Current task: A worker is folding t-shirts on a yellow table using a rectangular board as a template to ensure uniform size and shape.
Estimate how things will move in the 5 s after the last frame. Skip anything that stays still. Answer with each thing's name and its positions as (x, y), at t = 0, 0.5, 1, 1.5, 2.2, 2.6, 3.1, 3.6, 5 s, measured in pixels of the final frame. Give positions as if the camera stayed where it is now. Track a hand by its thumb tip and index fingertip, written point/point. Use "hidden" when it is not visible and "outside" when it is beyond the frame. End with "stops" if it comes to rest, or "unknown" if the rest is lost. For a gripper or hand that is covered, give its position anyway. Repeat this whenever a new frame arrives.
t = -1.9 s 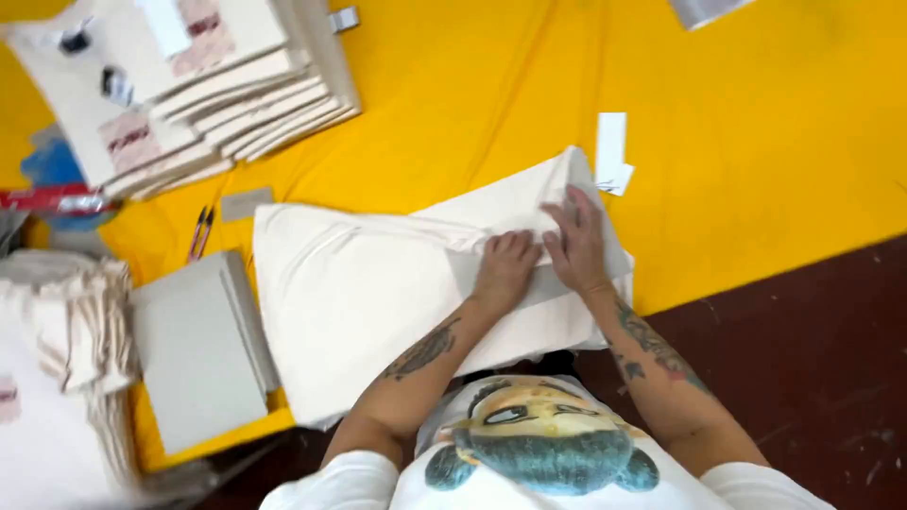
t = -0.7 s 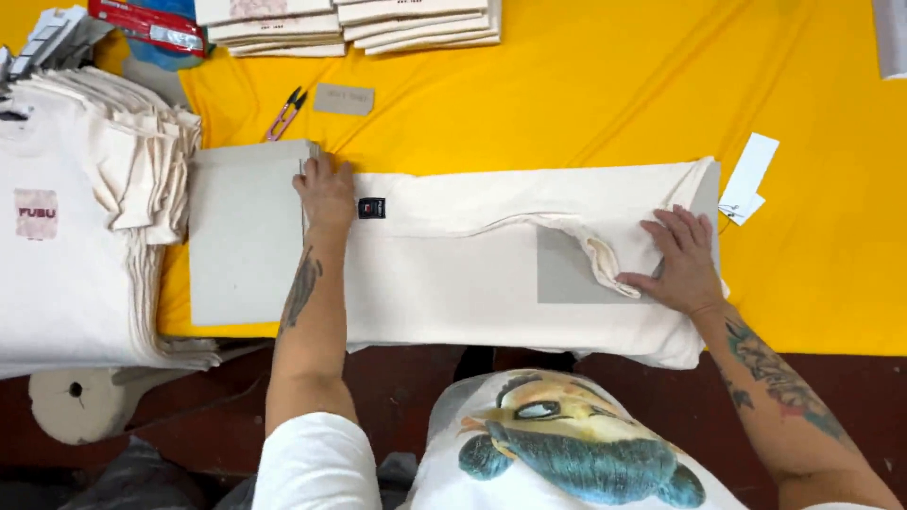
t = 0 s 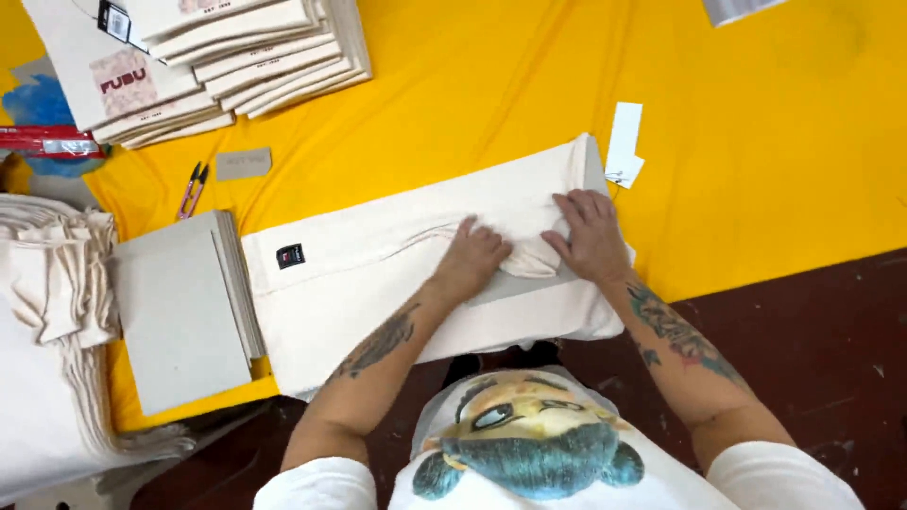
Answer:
cream FUBU t-shirt: (437, 269) (442, 267) (436, 265) (434, 259) (427, 252) stops
left hand: (497, 258)/(509, 250) (517, 376)/(488, 345) (533, 313)/(516, 328) (495, 235)/(493, 218) (228, 297)/(217, 276) (255, 299)/(250, 269) (278, 386)/(299, 368) (256, 345)/(257, 348) (298, 264)/(301, 252)
right hand: (540, 232)/(554, 194) (530, 251)/(545, 195) (544, 234)/(540, 238) (555, 205)/(559, 200) (557, 197)/(573, 216) (556, 194)/(571, 205) (556, 198)/(570, 212) (558, 198)/(571, 212) (554, 200)/(564, 207)

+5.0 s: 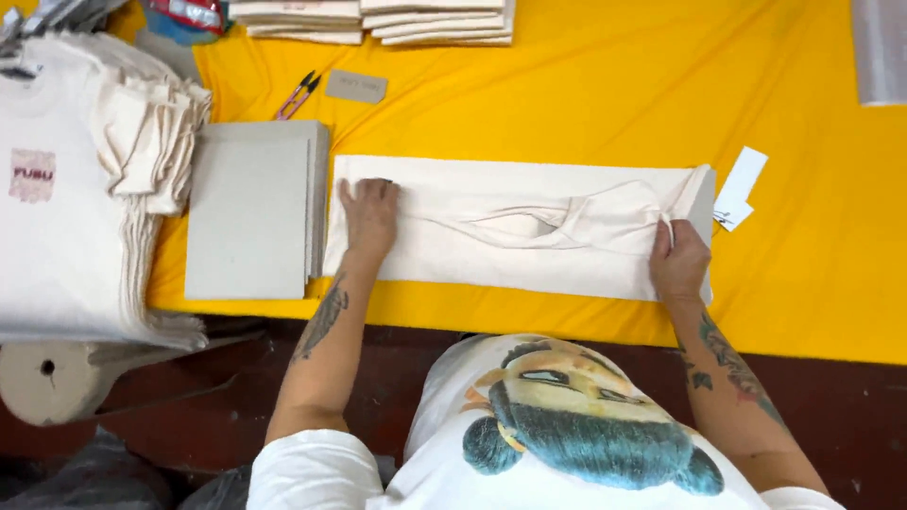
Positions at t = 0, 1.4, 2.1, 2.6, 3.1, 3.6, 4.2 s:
left hand: (389, 202)/(394, 192) (609, 197)/(585, 188) (634, 223)/(635, 209) (649, 218)/(647, 220) (651, 217)/(647, 219) (657, 221)/(653, 218) (654, 214)/(654, 209)
right hand: (663, 221)/(667, 231) (670, 223)/(671, 221) (666, 213)/(668, 214) (688, 221)/(687, 212) (702, 293)/(704, 289) (675, 199)/(686, 211) (675, 223)/(683, 204)

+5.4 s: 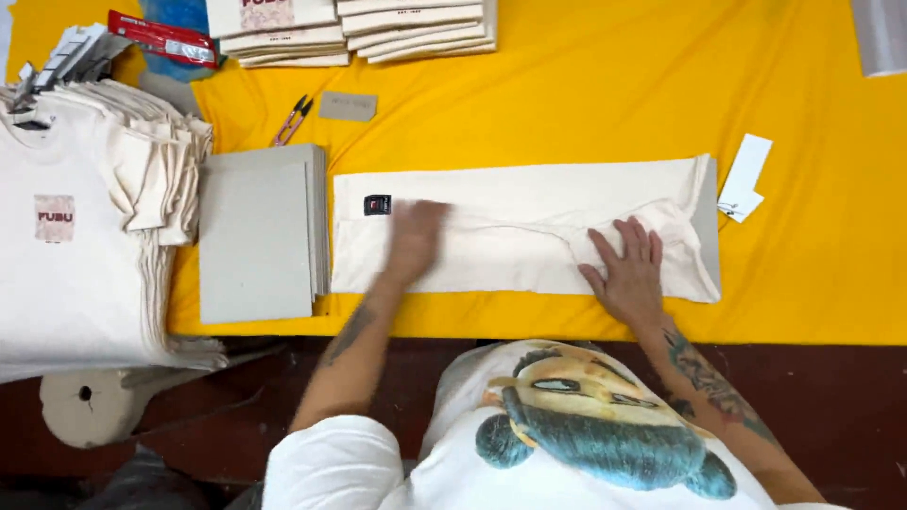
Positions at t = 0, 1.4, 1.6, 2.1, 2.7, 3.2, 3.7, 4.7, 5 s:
cream FUBU t-shirt: (522, 231) (622, 224) (656, 230) (649, 221) (668, 230) (664, 233) (676, 215) (578, 230) (584, 225)
left hand: (435, 220)/(447, 206) (754, 230)/(722, 219) (670, 219)/(674, 198) (623, 275)/(628, 237) (614, 268)/(619, 234) (591, 226)/(578, 212) (611, 246)/(651, 266) (485, 244)/(462, 230) (579, 266)/(580, 245)
right hand: (581, 264)/(592, 232) (534, 308)/(548, 283) (546, 314)/(560, 280) (734, 269)/(752, 276) (634, 242)/(662, 203) (687, 216)/(716, 205) outside/(837, 209) (658, 287)/(681, 273) (646, 283)/(655, 272)

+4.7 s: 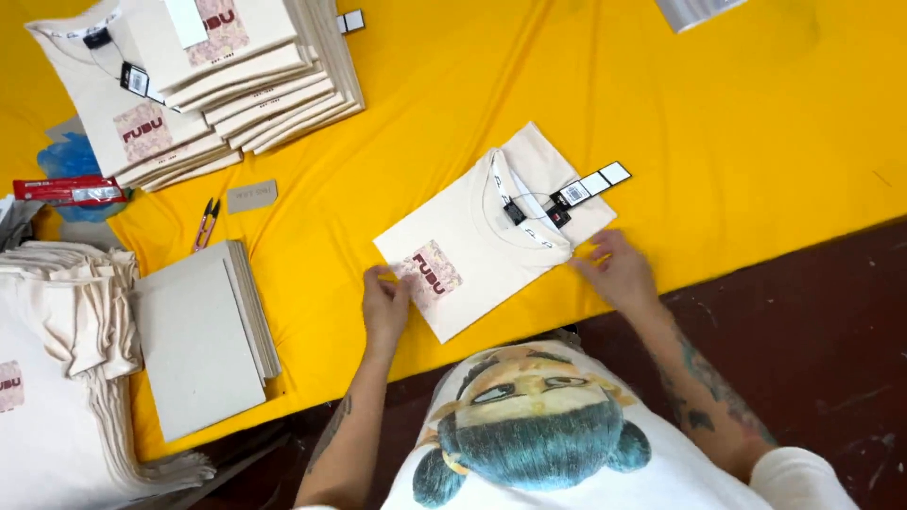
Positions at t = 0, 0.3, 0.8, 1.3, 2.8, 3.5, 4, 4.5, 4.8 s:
cream FUBU t-shirt: (489, 238) (495, 231) (490, 237) (485, 242) (472, 251) (468, 263) (466, 260) (466, 249) (464, 247)
left hand: (410, 278)/(387, 272) (502, 270)/(496, 250) (472, 209)/(474, 200) (452, 146)/(442, 130) (497, 226)/(493, 203) (481, 178)/(477, 178) (501, 171)/(498, 169) (518, 246)/(537, 238) (526, 252)/(537, 236)
right hand: (577, 266)/(593, 247) (570, 265)/(575, 252) (592, 254)/(586, 237) (605, 216)/(611, 201) (516, 208)/(503, 183) (517, 225)/(494, 182) (501, 215)/(497, 212) (545, 205)/(542, 193) (563, 235)/(560, 232)

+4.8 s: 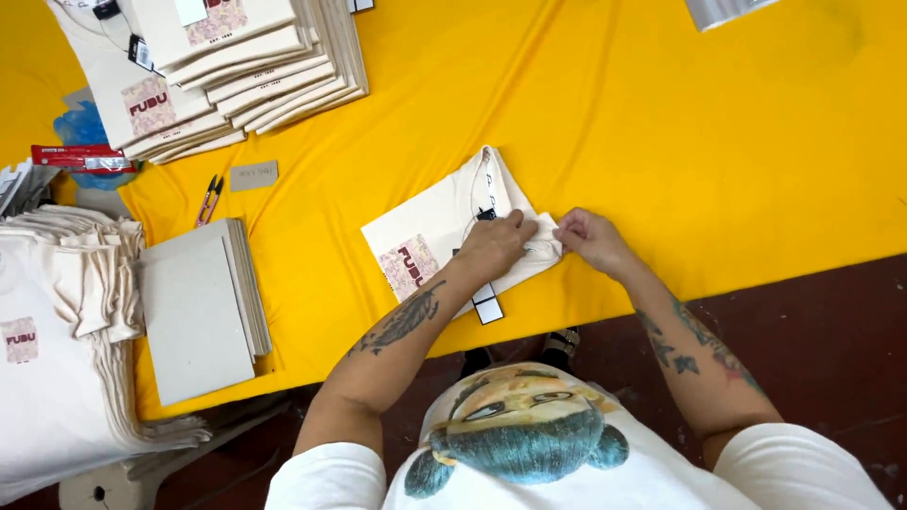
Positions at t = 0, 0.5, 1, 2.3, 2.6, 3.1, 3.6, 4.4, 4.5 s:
cream FUBU t-shirt: (456, 238) (450, 242) (452, 242) (455, 253) (456, 251) (507, 253) (539, 258) stops
left hand: (518, 248)/(530, 232) (522, 261)/(534, 254) (516, 251)/(525, 247) (480, 150)/(488, 129) (454, 177)/(449, 156) (435, 295)/(444, 301) (444, 224)/(445, 220) (455, 231)/(459, 229) (455, 232)/(460, 231)
right hand: (558, 234)/(556, 230) (542, 258)/(525, 254) (522, 255)/(504, 252) (491, 141)/(458, 180) (469, 174)/(477, 186) (551, 171)/(564, 148) (470, 317)/(472, 272) stops

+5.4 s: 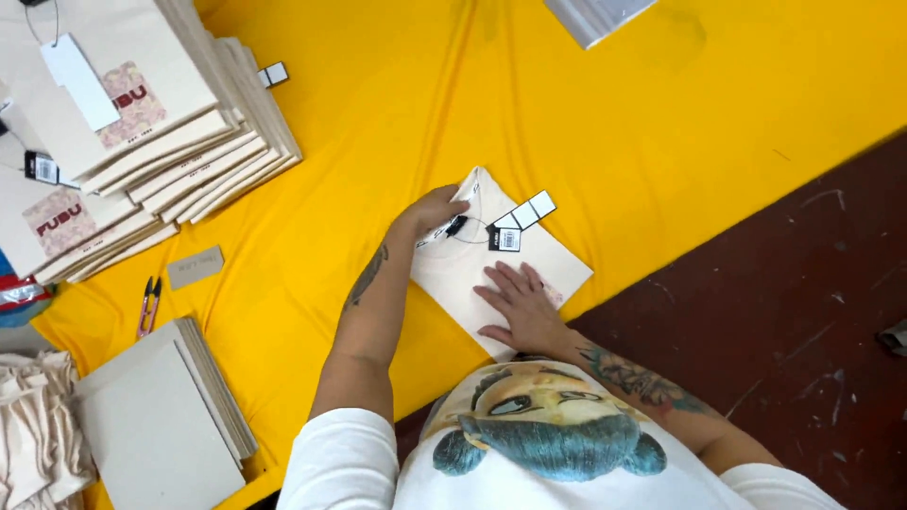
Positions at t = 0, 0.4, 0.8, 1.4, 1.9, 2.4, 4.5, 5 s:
cream FUBU t-shirt: (499, 266) (491, 262) (489, 264) (458, 265) (54, 267) outside outside outside
cream FUBU t-shirt: (28, 439) (28, 439) (28, 439) (28, 439) (28, 439) (28, 439) outside outside
left hand: (473, 203)/(462, 190) (481, 161)/(470, 170) (396, 178)/(386, 169) (425, 282)/(416, 265) (30, 320)/outside outside (57, 506)/(56, 502) (59, 503)/(56, 501)
right hand: (474, 334)/(473, 289) (477, 332)/(474, 288) (532, 266)/(541, 234) (489, 270)/(509, 231) (409, 286)/(403, 266) (524, 231)/(525, 225) (426, 364)/(431, 354) (256, 442)/(254, 428)

